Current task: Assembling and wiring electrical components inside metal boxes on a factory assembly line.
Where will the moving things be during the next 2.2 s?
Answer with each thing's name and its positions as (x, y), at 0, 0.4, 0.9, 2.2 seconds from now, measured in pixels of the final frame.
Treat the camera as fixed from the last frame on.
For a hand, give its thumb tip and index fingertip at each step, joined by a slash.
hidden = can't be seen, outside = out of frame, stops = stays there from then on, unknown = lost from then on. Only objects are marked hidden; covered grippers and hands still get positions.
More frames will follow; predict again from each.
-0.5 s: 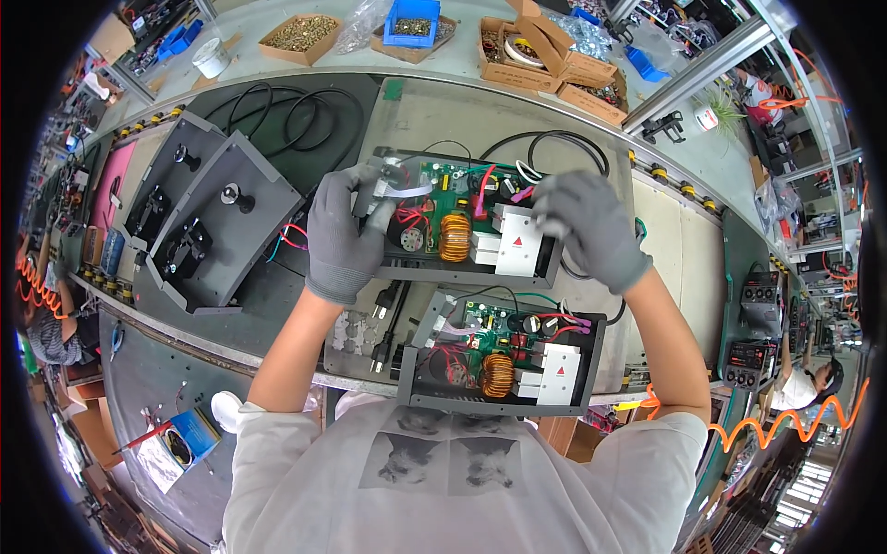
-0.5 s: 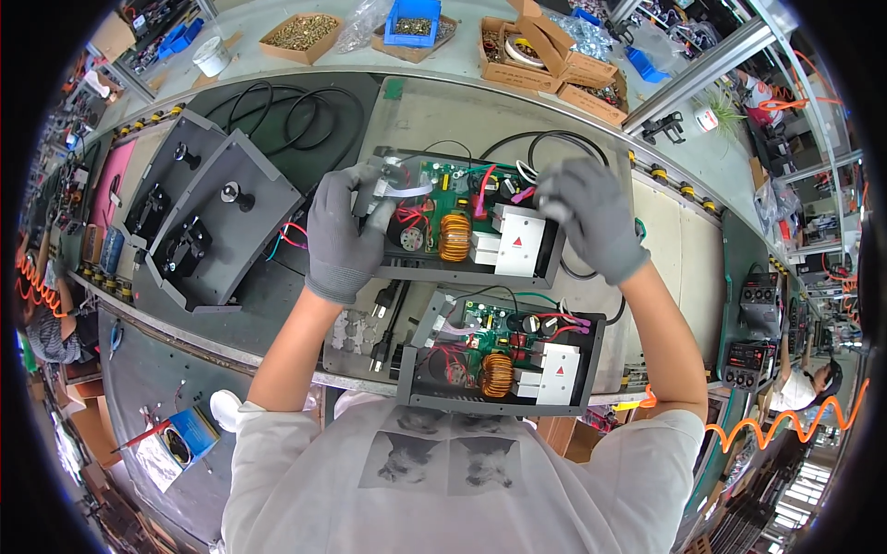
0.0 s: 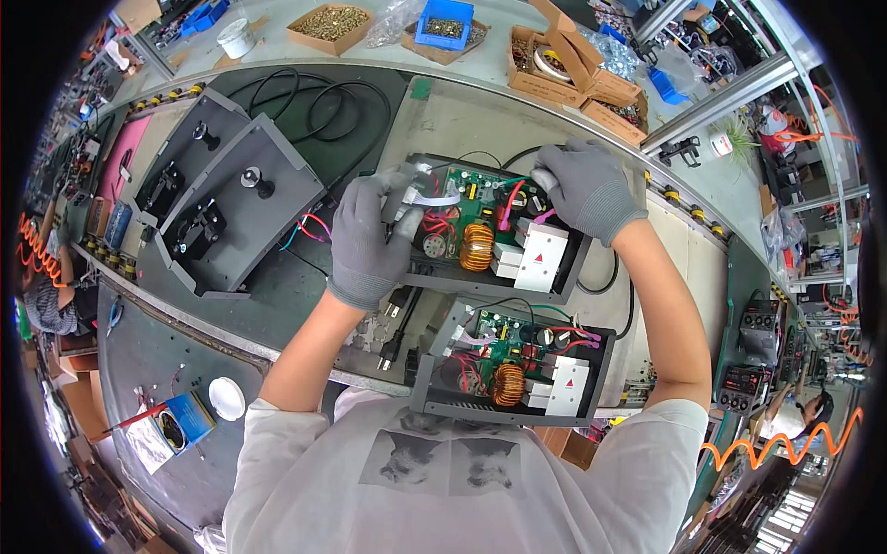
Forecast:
green wire: (510, 184) (507, 190) (529, 209) (488, 190)
left hand: (411, 212)/(395, 182) (411, 208)/(416, 167) (533, 195)/(521, 181) (500, 204)/(502, 185)
right hand: (549, 179)/(548, 168) (541, 198)/(551, 190) (543, 194)/(552, 185) (557, 203)/(567, 201)

